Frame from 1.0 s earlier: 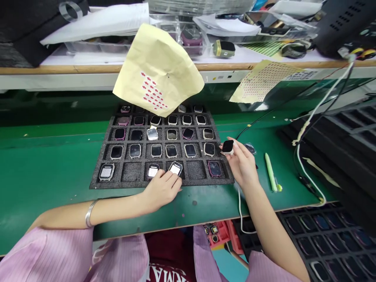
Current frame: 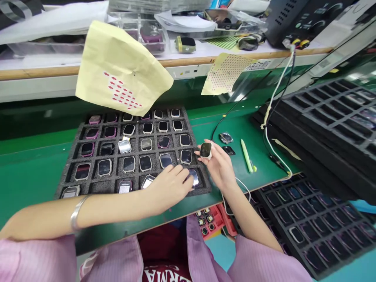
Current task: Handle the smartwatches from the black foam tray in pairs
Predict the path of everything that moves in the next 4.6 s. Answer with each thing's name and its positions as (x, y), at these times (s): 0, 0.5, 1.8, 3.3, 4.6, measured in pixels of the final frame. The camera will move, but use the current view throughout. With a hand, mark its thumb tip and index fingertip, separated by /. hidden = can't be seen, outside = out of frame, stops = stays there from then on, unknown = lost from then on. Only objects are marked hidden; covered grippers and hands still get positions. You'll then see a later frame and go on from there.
silver-cased smartwatch: (206, 150) (208, 154) (158, 159) (156, 159) (155, 163)
purple-cased smartwatch: (194, 178) (199, 183) (136, 166) (134, 166) (137, 166)
left hand: (189, 186)/(187, 182) (206, 191)/(201, 183) (144, 167)/(148, 158) (142, 169)/(147, 158) (146, 176)/(149, 157)
right hand: (210, 148)/(206, 140) (213, 154)/(210, 142) (160, 160)/(156, 147) (157, 161)/(154, 147) (158, 162)/(152, 151)

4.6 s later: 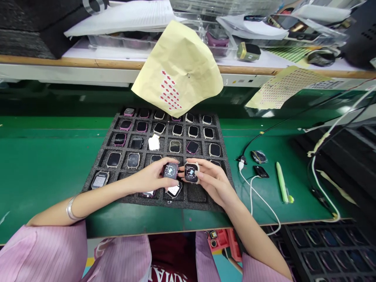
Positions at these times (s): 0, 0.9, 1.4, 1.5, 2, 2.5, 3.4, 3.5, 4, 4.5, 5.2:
purple-cased smartwatch: (170, 171) (171, 167) (166, 172) (166, 173) (166, 171) (164, 169) (164, 167) (164, 166) (163, 167) (168, 166) (171, 167)
left hand: (179, 183)/(181, 163) (175, 176)/(179, 162) (173, 178)/(174, 172) (172, 179)/(174, 173) (172, 177)/(174, 171) (170, 174)/(172, 169) (169, 173)/(171, 167) (169, 173)/(172, 166) (169, 172)/(172, 166) (174, 173)/(176, 157) (170, 172)/(177, 161)
right hand: (195, 172)/(189, 159) (199, 169)/(193, 154) (193, 180)/(188, 166) (193, 181)/(189, 166) (194, 182)/(190, 167) (194, 182)/(190, 167) (196, 180)/(192, 166) (195, 180)/(192, 166) (195, 181)/(191, 167) (195, 173)/(190, 162) (197, 172)/(191, 156)

